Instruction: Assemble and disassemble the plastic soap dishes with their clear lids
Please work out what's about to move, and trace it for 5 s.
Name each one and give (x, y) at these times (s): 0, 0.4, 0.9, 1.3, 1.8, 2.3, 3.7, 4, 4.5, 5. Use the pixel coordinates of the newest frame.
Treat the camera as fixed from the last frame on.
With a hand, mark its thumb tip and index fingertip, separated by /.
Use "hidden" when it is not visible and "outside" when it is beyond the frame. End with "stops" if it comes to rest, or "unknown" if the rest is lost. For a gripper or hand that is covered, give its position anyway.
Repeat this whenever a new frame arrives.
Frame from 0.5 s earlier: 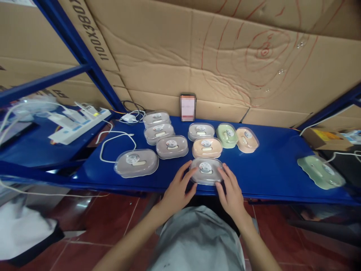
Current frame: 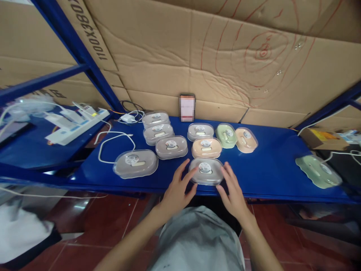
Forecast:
green soap dish insert: (319, 172) (311, 166) (264, 147) (262, 146) (261, 130) (251, 118) stops
peach soap dish insert: (246, 141) (246, 141) (246, 141) (246, 141) (246, 141) (246, 141) (239, 131) (235, 126) (231, 114) (231, 114)
gray soap dish insert: (206, 172) (207, 172) (207, 172) (213, 171) (225, 169) (225, 167) stops
clear lid: (320, 169) (312, 163) (265, 145) (257, 130) (257, 127) hidden hidden hidden hidden hidden
clear lid: (246, 138) (246, 138) (246, 138) (246, 138) (246, 138) (237, 128) (230, 110) stops
clear lid: (227, 134) (227, 134) (227, 134) (227, 134) (227, 134) (227, 134) (227, 134) (227, 134) (218, 120) (216, 116)
clear lid: (206, 169) (206, 169) (206, 169) (212, 169) (224, 167) (224, 165) stops
left hand: (193, 183)/(198, 168) (195, 186)/(202, 171) (197, 186)/(203, 171) (208, 184)/(214, 171) (221, 181)/(226, 170) (218, 177)/(225, 170) (216, 173)/(225, 170) stops
right hand: (220, 185)/(223, 168) (302, 166)/(323, 160) (264, 147)/(266, 142) (260, 133)/(261, 134) (263, 136)/(264, 136) (235, 144)/(236, 131) (245, 143)/(244, 138) (240, 142)/(237, 135) (231, 137)/(223, 134) (222, 141)/(217, 135)

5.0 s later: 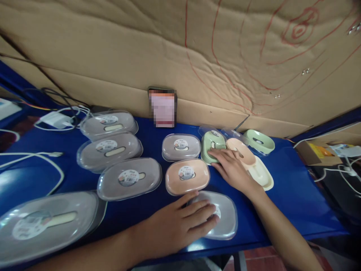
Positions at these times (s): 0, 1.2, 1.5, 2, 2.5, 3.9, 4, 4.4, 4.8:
green soap dish insert: (213, 147) (220, 144) (225, 140) (215, 150) stops
gray soap dish insert: (181, 148) (181, 148) (181, 148) (181, 148) (181, 148) (180, 147) (182, 145) (170, 139) (170, 139)
gray soap dish insert: (215, 215) (214, 217) (214, 216) (214, 218) (215, 216) (216, 225) (216, 225) (221, 229) (218, 228)
clear lid: (181, 145) (181, 145) (181, 145) (182, 145) (204, 132) stops
clear lid: (187, 173) (187, 173) (187, 173) (187, 173) (187, 173) (187, 173) (187, 173) (179, 185) (196, 159)
clear lid: (215, 212) (214, 214) (214, 213) (215, 215) (215, 213) (215, 223) (215, 223) (218, 226) (217, 225)
left hand: (203, 230)/(218, 221) (202, 230)/(217, 222) (202, 231)/(216, 222) (203, 232)/(216, 222) (203, 229)/(216, 220) (205, 240)/(218, 231) (205, 241)/(218, 232) (208, 245)/(218, 233) (209, 249)/(220, 235)
right hand: (214, 164)/(208, 154) (219, 156)/(217, 144) (238, 145)/(234, 138) (199, 155)/(182, 140) (211, 138)/(200, 131) (193, 159)/(178, 150) (196, 154)/(185, 143) (202, 189)/(174, 183) (219, 175)/(209, 163)

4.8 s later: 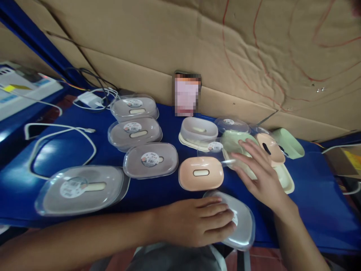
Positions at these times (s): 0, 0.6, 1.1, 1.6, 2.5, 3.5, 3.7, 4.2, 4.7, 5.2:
peach soap dish insert: (201, 173) (200, 169) (218, 168) (240, 155) stops
gray soap dish insert: (232, 220) (234, 224) (234, 226) (223, 204) (222, 192) (237, 162) (251, 154) (264, 136) (276, 143) (276, 143)
gray soap dish insert: (151, 160) (151, 160) (151, 160) (151, 160) (151, 160) (151, 160) (151, 160) (151, 160) (151, 160) (171, 182)
clear lid: (215, 151) (203, 154) stops
clear lid: (233, 218) (235, 221) (236, 222) (223, 200) (236, 140) (236, 140) hidden hidden hidden hidden
clear lid: (150, 159) (150, 159) (150, 159) (150, 159) (150, 159) (150, 159) (150, 159) (150, 159) (150, 159) (168, 180)
cream soap dish base: hidden hidden hidden hidden hidden (230, 216) (227, 178) (231, 125) stops
left hand: (222, 238)/(234, 228) (224, 239)/(235, 234) (224, 240)/(235, 235) (218, 222)/(225, 207) (219, 215)/(220, 201) (219, 237)/(224, 234) (214, 196)/(224, 196) (222, 141)/(232, 133) (216, 166)/(220, 146) (174, 194)/(181, 183)
right hand: (238, 169)/(230, 155) (216, 185)/(206, 175) (227, 189)/(221, 176) (238, 181)/(233, 162) (231, 198)/(225, 180) (246, 184)/(243, 169) (260, 176)/(262, 161) (263, 152)/(265, 133) (245, 160)/(244, 144) (217, 178)/(215, 162)

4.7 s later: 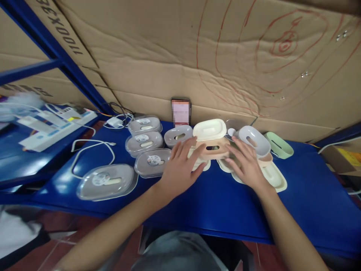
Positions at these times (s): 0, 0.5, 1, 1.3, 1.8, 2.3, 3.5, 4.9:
gray soap dish insert: (152, 163) (169, 178) (170, 193) (180, 194) (217, 141) (212, 147) stops
gray soap dish insert: (108, 182) (108, 182) (108, 182) (108, 182) (108, 182) (108, 182) (183, 209) (239, 124)
clear lid: (153, 160) (166, 176) (173, 160) (168, 163) stops
clear lid: (104, 179) (104, 179) (104, 179) (104, 179) (104, 179) (104, 179) (174, 181) hidden
cream soap dish base: hidden hidden hidden hidden (181, 199) (177, 144) (171, 141) (171, 141)
left hand: (202, 162)/(204, 146) (170, 187)/(176, 178) (169, 168)/(174, 157) (174, 213)/(178, 194) (171, 214)/(176, 212) (176, 157)/(177, 148) (179, 193)/(172, 171) (193, 166)/(198, 164)
right hand: (228, 158)/(225, 145) (206, 174)/(203, 161) (183, 212)/(178, 198) (181, 215)/(182, 200) (221, 157)/(212, 146) (220, 162)/(217, 147) (188, 250)/(186, 212) (246, 143)/(249, 130)

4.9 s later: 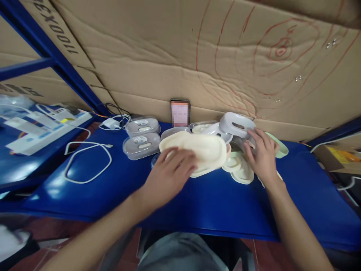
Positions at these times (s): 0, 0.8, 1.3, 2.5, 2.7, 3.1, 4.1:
gray soap dish insert: (237, 125) (250, 134) stops
gray soap dish insert: (142, 146) (154, 138) (141, 153) (222, 139) (239, 127) (242, 112) (225, 122)
clear lid: (140, 142) (139, 147) (138, 150) (221, 131) (224, 118) (225, 106) hidden
cream soap dish base: (199, 153) (200, 123) stops
cream soap dish base: hidden hidden hidden hidden (255, 135) (246, 132) (261, 121)
left hand: (195, 167)/(200, 166) (161, 130)/(166, 126) (145, 161)/(143, 143) (223, 132)/(219, 125) (232, 121)/(224, 114) (235, 107)/(227, 104) (222, 125)/(219, 114)
right hand: (245, 143)/(247, 131) (256, 141)/(266, 128) (254, 143)/(260, 129) (239, 141)/(244, 130) (253, 137)/(253, 133) (255, 129)/(250, 133) (267, 135)/(269, 125)

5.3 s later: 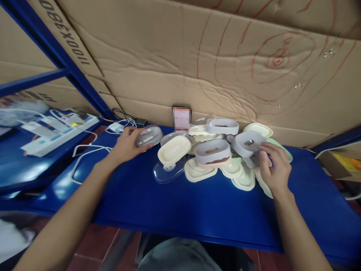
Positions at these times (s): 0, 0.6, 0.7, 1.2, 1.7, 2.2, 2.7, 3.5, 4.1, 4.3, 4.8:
gray soap dish insert: (148, 137) (201, 183) (201, 183) (193, 165) (202, 138) (214, 118) (227, 132) (207, 152) (202, 150) (205, 152) (201, 153)
clear lid: (147, 134) (197, 178) (197, 178) (189, 159) (196, 132) (210, 112) (217, 116) (146, 146) stops
cream soap dish base: (174, 149) (174, 149) (174, 149) (174, 149) (174, 149) (174, 149) (174, 149) (174, 149) (174, 149) (170, 153) (145, 168)
cream soap dish base: hidden (191, 202) (191, 202) (259, 134) (239, 128) (241, 127) (242, 129) (245, 132) stops
left hand: (154, 146)/(149, 133) (196, 183)/(200, 177) (194, 180)/(199, 175) (181, 160)/(186, 151) (191, 142)/(191, 131) (215, 124)/(209, 108) (213, 114)/(218, 122) (151, 153)/(145, 141) (170, 185)/(172, 169) (170, 174)/(169, 161) (140, 188)/(144, 182)
right hand: (262, 154)/(257, 148) (202, 197)/(197, 196) (203, 197)/(198, 197) (262, 144)/(266, 136) (238, 137)/(236, 123) (241, 133)/(239, 120) (231, 137)/(237, 120) (216, 153)/(212, 149) (208, 159)/(206, 143) (210, 160)/(206, 145) (210, 166)/(205, 151)

